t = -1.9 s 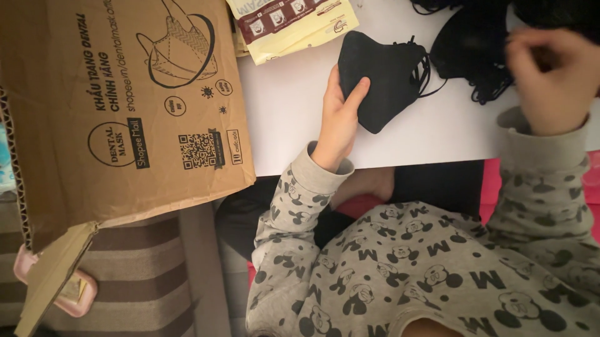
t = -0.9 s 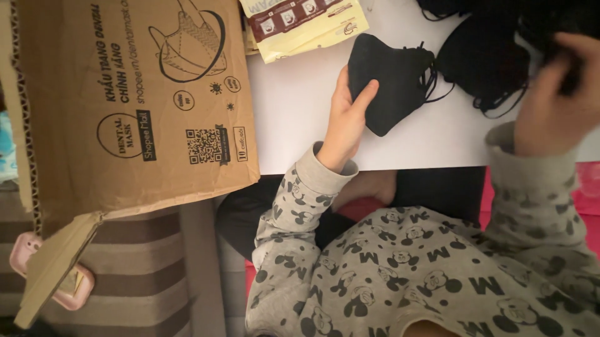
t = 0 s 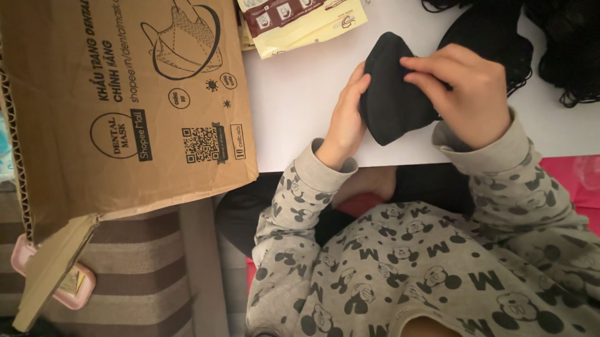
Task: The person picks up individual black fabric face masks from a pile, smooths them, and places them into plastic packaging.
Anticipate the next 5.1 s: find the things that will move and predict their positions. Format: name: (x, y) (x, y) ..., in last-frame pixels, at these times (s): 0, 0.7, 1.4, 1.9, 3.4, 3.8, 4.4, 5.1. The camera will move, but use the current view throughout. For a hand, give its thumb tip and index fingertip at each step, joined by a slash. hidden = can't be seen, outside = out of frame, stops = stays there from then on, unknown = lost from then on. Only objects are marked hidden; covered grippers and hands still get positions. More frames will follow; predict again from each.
stack of black face masks: (394, 89) (391, 85) (382, 74) (383, 74) (373, 73) (378, 76) (386, 82) (389, 86)
black face mask: (483, 39) (483, 39) (483, 39) (486, 39) (460, 51) (455, 58) (398, 80) hidden
left hand: (367, 76)/(385, 57) (391, 84)/(389, 59) (368, 74)/(360, 51) (370, 74)/(363, 53) (357, 74)/(351, 52) (365, 78)/(358, 52) (359, 72)/(380, 54) (392, 83)/(386, 60)
right hand: (408, 72)/(405, 61) (386, 118)/(398, 43) (460, 78)/(478, 51) (494, 63)/(491, 52) (481, 72)/(475, 74) unknown

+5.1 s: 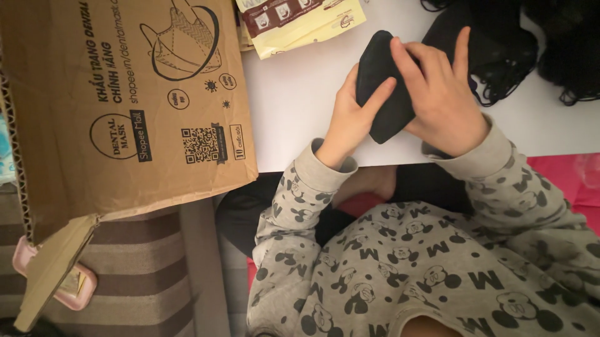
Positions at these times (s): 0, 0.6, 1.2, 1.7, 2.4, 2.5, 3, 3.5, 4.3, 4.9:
stack of black face masks: (386, 84) (376, 72) (386, 79) (388, 79) (392, 83) (381, 79) (392, 77) (394, 80) (396, 86) (389, 73)
black face mask: (473, 42) (473, 42) (466, 42) (472, 45) (451, 73) (406, 84) (404, 76) hidden hidden hidden
left hand: (389, 81)/(383, 58) (365, 68)/(356, 49) (375, 72)/(369, 51) (375, 72)/(370, 52) (378, 76)/(378, 58) (373, 75)/(377, 56) (356, 66)/(375, 53) (381, 76)/(380, 56) (398, 86)/(396, 61) (374, 73)/(365, 50)
right hand: (372, 107)/(395, 41) (420, 98)/(443, 49) (444, 73)/(443, 73) (457, 79)/(454, 72) (450, 117)/(449, 104) (412, 104)/(391, 95) (406, 118)/(386, 93) (383, 148)/(414, 78) (376, 107)/(427, 46) (469, 75)/(488, 46)

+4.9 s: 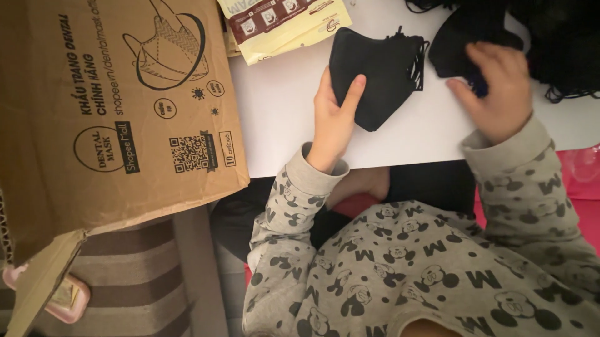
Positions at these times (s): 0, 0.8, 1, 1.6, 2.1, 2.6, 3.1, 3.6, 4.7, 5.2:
stack of black face masks: (375, 77) (369, 75) (373, 77) (366, 83) (382, 82) (380, 88) (379, 78) (378, 79) (378, 79) (366, 76)
black face mask: (469, 45) (469, 48) (456, 87) (390, 90) (385, 86) hidden hidden hidden hidden hidden
black face mask: hidden hidden hidden (472, 46) (472, 46) (472, 46) (472, 46) (472, 46) (473, 45) (385, 88)
left hand: (360, 77)/(352, 54) (355, 75)/(348, 54) (363, 78)/(355, 56) (369, 84)/(370, 58) (368, 81)/(369, 59) (376, 86)/(376, 66) (363, 79)/(357, 59) (363, 78)/(356, 55) (363, 78)/(357, 55) (362, 80)/(359, 59)
right hand: (455, 76)/(472, 46) (486, 70)/(485, 70) (460, 126)/(464, 109) (399, 98)/(384, 100) (404, 112)/(379, 96) (365, 107)/(397, 40) (451, 96)/(478, 46) (458, 61)/(457, 41) (471, 63)/(466, 55) (407, 114)/(394, 107)

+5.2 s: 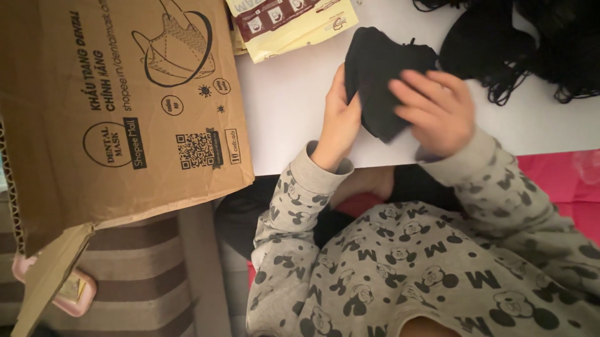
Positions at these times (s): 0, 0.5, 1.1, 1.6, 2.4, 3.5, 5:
stack of black face masks: (373, 75) (381, 78) (387, 82) (386, 88) (383, 78) (383, 79) (386, 87)
black face mask: (484, 45) (484, 45) (484, 45) (484, 45) (484, 45) (476, 45) (389, 88)
left hand: (369, 80)/(366, 58) (356, 73)/(366, 56) (370, 80)/(369, 60) (385, 87)/(379, 64) (369, 76)/(364, 58) (368, 78)/(362, 58) (377, 86)/(378, 66)
right hand: (415, 114)/(401, 106) (405, 104)/(378, 96) (392, 127)/(411, 60) (372, 119)/(398, 43) (449, 71)/(457, 44) (488, 79)/(491, 76) (373, 130)/(402, 44)

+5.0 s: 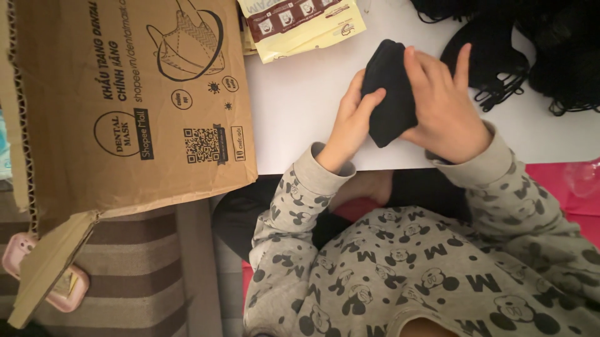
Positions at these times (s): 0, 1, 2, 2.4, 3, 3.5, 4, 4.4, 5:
stack of black face masks: (391, 91) (385, 81) (387, 81) (386, 82) (386, 81) (378, 83) (388, 87) stops
black face mask: (487, 54) (487, 54) (487, 54) (480, 51) (477, 50) (403, 80) (398, 92) (395, 93) hidden
left hand: (382, 90)/(383, 70) (374, 81)/(363, 60) (376, 82)/(365, 60) (376, 82)/(365, 60) (377, 82)/(366, 60) (378, 84)/(374, 60) (363, 76)/(376, 62) (374, 79)/(387, 68) (384, 87)/(384, 66)
right hand: (377, 132)/(409, 49) (452, 70)/(459, 47) (460, 75)/(466, 58) (468, 67)/(468, 60) (485, 55)/(482, 59) (393, 114)/(398, 112) (398, 124)/(399, 122) (398, 127)/(405, 125) (370, 120)/(410, 51)

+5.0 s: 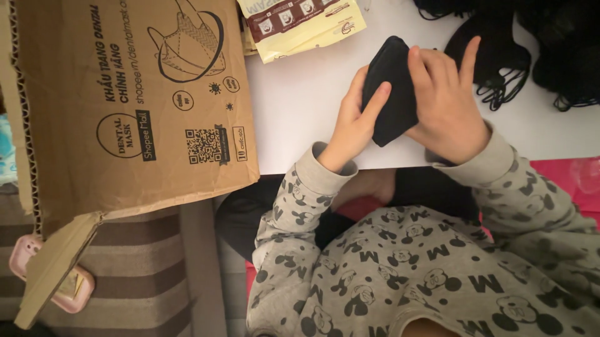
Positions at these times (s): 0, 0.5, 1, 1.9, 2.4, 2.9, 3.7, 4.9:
stack of black face masks: (392, 89) (388, 90) (393, 90) (388, 82) (387, 82) (388, 83) (383, 79) (390, 91)
black face mask: (487, 49) (487, 49) (487, 49) (487, 49) (484, 46) (481, 50) (403, 87) (393, 92)
left hand: (386, 86)/(386, 64) (393, 90)/(379, 67) (387, 86)/(376, 76) (372, 75)/(366, 67) (371, 75)/(365, 67) (373, 76)/(367, 70) (355, 73)/(362, 61) (382, 84)/(378, 63)
right hand: (372, 119)/(412, 49) (377, 96)/(392, 57) (383, 114)/(426, 39) (465, 72)/(469, 54) (477, 66)/(476, 62) (490, 64)/(488, 58) (389, 122)/(402, 124) (374, 125)/(404, 49)

